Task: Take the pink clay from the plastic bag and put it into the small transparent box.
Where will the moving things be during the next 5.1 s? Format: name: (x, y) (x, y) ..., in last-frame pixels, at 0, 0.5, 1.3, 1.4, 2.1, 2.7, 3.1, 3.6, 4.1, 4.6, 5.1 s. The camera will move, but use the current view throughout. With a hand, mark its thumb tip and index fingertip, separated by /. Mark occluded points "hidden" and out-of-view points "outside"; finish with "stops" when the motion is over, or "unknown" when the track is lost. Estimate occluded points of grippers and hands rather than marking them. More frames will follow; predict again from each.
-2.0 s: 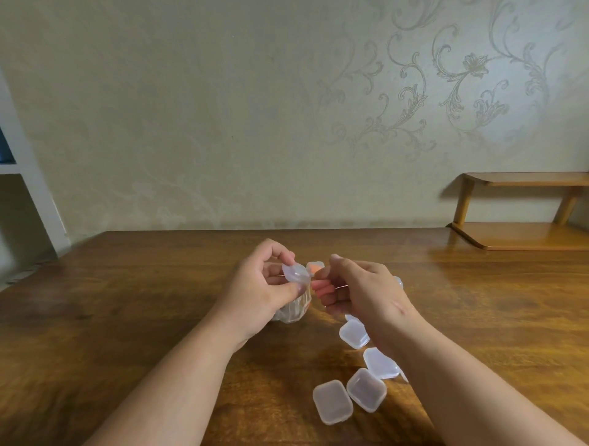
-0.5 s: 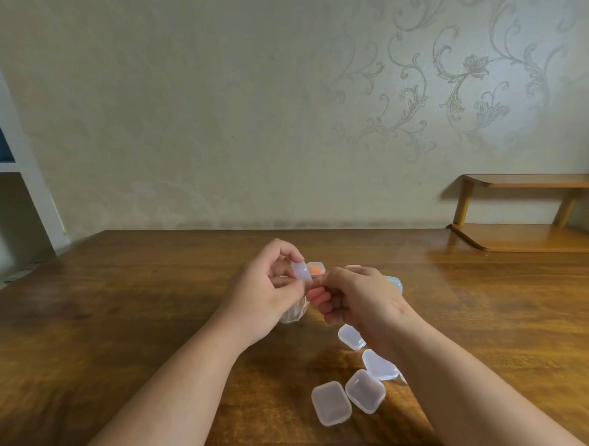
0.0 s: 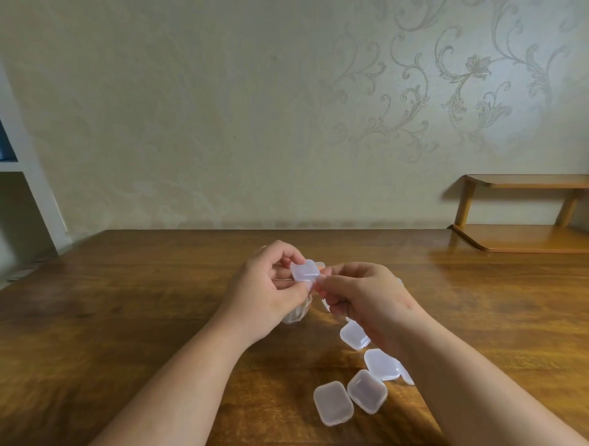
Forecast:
small transparent box: (305, 270) (307, 273) (306, 275) (306, 274) (302, 270) (307, 275) (307, 274) (318, 269) (322, 269) (326, 268) (373, 254)
pink clay pieces: (318, 291) (318, 297) hidden hidden (311, 271) (318, 277) (318, 277) (326, 273) (328, 273) (323, 272) (372, 258)
left hand: (311, 283)/(305, 262) (311, 288)/(310, 257) (306, 284)/(317, 261) (305, 283)/(312, 254) (316, 281)/(310, 254) (314, 289)/(313, 259) (319, 288)/(313, 250) (314, 276)/(310, 248) (301, 264)/(313, 244) (313, 266)/(314, 242) (290, 277)/(305, 277)
right hand: (317, 279)/(313, 286) (314, 281)/(308, 292) (323, 278)/(320, 281) (324, 279)/(322, 277) (314, 265)/(315, 265) (319, 270)/(335, 253) (317, 268)/(323, 266) (329, 265)/(330, 264) (327, 271)/(331, 266) (330, 256)/(328, 258) (367, 247)/(375, 245)

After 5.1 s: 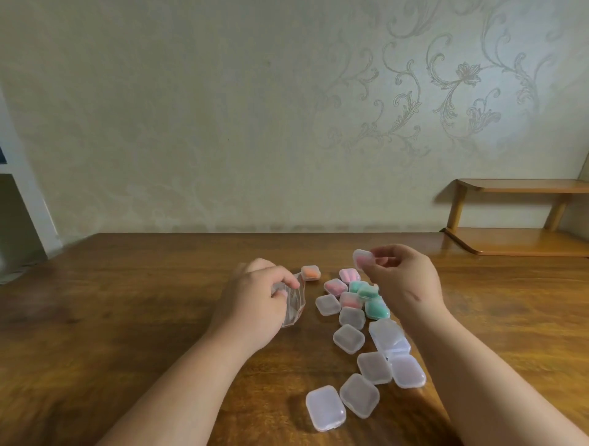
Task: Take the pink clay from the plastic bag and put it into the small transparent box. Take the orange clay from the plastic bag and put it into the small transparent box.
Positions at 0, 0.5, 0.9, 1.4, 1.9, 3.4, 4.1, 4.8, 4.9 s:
small transparent box: (364, 259) (314, 291) stops
pink clay pieces: (364, 261) (316, 293) stops
plastic bag of colored clay: (289, 303) (289, 303) (273, 313) (266, 305) (278, 291) (290, 301) (292, 294) (284, 290) (279, 288)
orange clay pieces: hidden hidden (269, 295) (271, 284) (284, 266) hidden hidden (303, 270) (307, 270)
left hand: (283, 281)/(298, 281) (276, 288)/(278, 255) (255, 266)/(264, 261) (262, 278)/(258, 282) (279, 279)/(272, 267) (287, 269)/(290, 274) (288, 263)/(291, 264) (264, 267)/(275, 263) (255, 271)/(260, 257)
right hand: (360, 250)/(368, 249) (360, 256)/(354, 248) (324, 298)/(292, 300) (303, 311)/(288, 308) (309, 283)/(305, 294) (306, 283)/(304, 277) (308, 270)/(307, 268) (310, 267)/(308, 268) (311, 264)/(312, 267)

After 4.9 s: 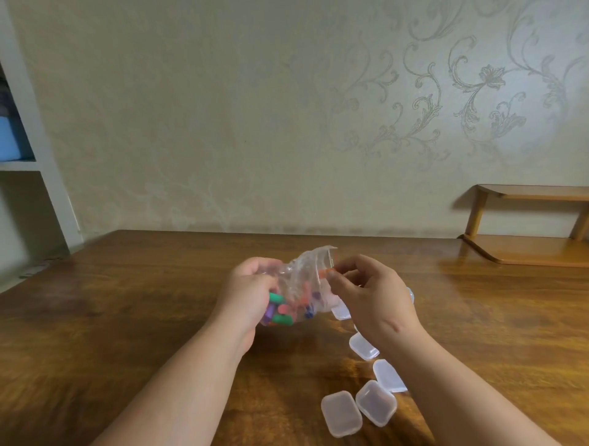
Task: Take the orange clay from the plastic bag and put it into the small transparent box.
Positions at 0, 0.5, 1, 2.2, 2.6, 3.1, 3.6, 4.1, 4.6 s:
plastic bag of colored clay: (296, 290) (302, 316) stops
orange clay pieces: (324, 273) (332, 272) (317, 266) (342, 283) (343, 284) (339, 291) (337, 292) (327, 303) (329, 300)
small transparent box: (341, 414) (341, 414) (341, 414) (341, 414) (339, 387) (315, 275) (314, 279) (307, 267) (314, 277)
left hand: (270, 272)/(276, 258) (276, 257)/(281, 239) (309, 269)/(309, 263) (360, 374)/(340, 362) (354, 388)/(352, 365) (322, 283)/(326, 264) (320, 289)/(329, 264) (318, 279)/(317, 255) (320, 289)/(320, 272)
right hand: (328, 266)/(329, 270) (337, 270)/(335, 272) (330, 276)/(341, 274) (344, 275)/(350, 277) (353, 272)/(350, 270) (345, 277)/(335, 279) (331, 270)/(331, 276) (322, 283)/(322, 288) (326, 279)/(322, 285)

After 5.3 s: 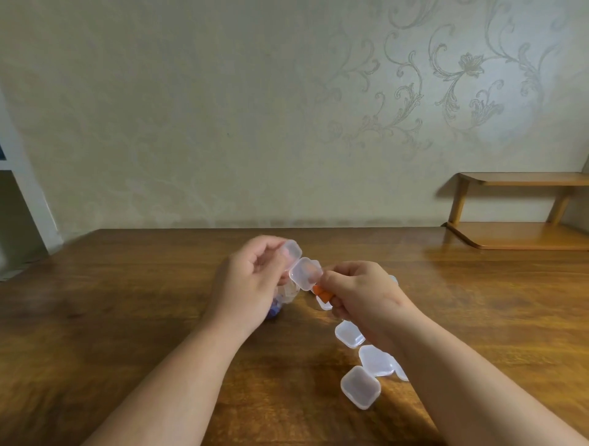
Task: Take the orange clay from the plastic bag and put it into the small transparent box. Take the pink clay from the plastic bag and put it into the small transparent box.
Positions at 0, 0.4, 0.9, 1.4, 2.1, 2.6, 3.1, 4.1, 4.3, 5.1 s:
plastic bag of colored clay: (282, 298) (282, 298) (282, 298) (282, 298) (282, 298) (282, 298) (282, 298) (276, 313) stops
orange clay pieces: (322, 292) (325, 291) (311, 269) (300, 274) (312, 272) (310, 274) (358, 252) hidden hidden (344, 281)
small transparent box: (300, 268) (297, 280) (292, 276) (289, 274) (303, 269) (310, 272) (357, 250) hidden hidden (340, 280)
left hand: (282, 245)/(292, 239) (303, 289)/(300, 268) (306, 287)/(303, 259) (310, 286)/(304, 257) (294, 260)/(292, 254) (301, 274)/(306, 253) (276, 262)/(286, 258) (248, 272)/(268, 255) (254, 285)/(263, 263) (260, 281)/(270, 266)
right hand: (316, 273)/(310, 280) (313, 269)/(311, 278) (316, 265)/(313, 261) (306, 271)/(301, 269) (317, 264)/(316, 264) (333, 243)/(312, 261) (354, 240)/(361, 237) (312, 299)/(292, 303) (305, 301)/(295, 305) (288, 308)/(285, 321)

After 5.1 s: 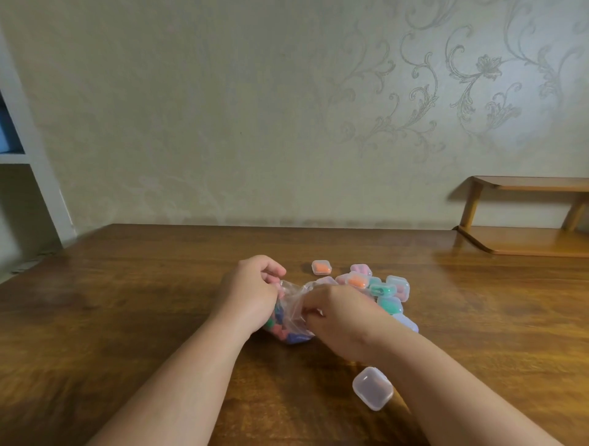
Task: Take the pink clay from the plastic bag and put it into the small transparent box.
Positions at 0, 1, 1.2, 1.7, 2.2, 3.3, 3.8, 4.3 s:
plastic bag of colored clay: (291, 314) (295, 305) (289, 293) (310, 308) stops
pink clay pieces: hidden hidden (317, 286) (324, 269) (324, 265) (352, 264) (348, 273) (328, 286)
small transparent box: (362, 335) (362, 335) (362, 335) (362, 335) (362, 335) (348, 335) (321, 267) (319, 265)
left hand: (272, 279)/(282, 264) (269, 281)/(277, 264) (253, 273)/(261, 259) (319, 270)/(323, 255) (314, 263)/(316, 258) (363, 340)/(363, 327) (322, 270)/(327, 250) (319, 274)/(319, 254)
right hand: (301, 307)/(297, 319) (313, 304)/(307, 300) (315, 281)/(319, 280) (330, 267)/(328, 271) (334, 275)/(329, 270) (360, 257)/(355, 255) (352, 260)/(341, 257) (327, 271)/(321, 286)

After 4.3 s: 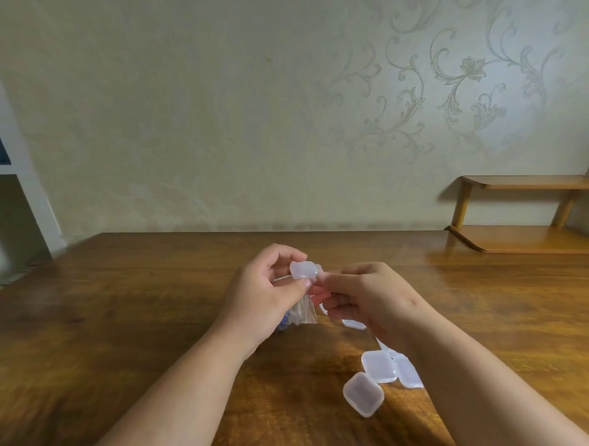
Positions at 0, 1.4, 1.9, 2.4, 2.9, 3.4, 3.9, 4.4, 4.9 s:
pink clay pieces: (317, 291) (322, 298) (324, 297) (323, 280) (322, 261) (306, 273) (314, 281) (314, 279) (318, 277)
small transparent box: (305, 270) (309, 277) (311, 277) (302, 287) (300, 280) (295, 274) (302, 279) (304, 276) (318, 275)
left hand: (308, 279)/(307, 259) (316, 289)/(307, 272) (300, 260)/(299, 246) (308, 296)/(304, 275) (310, 286)/(301, 262) (316, 284)/(299, 259) (322, 291)/(308, 266) (323, 287)/(314, 260) (314, 279)/(314, 252)
right hand: (316, 276)/(310, 291) (316, 280)/(312, 296) (321, 288)/(319, 300) (325, 291)/(322, 285) (321, 258)/(325, 256) (311, 269)/(306, 263) (313, 272)/(312, 270) (312, 266)/(327, 261) (336, 250)/(324, 261)

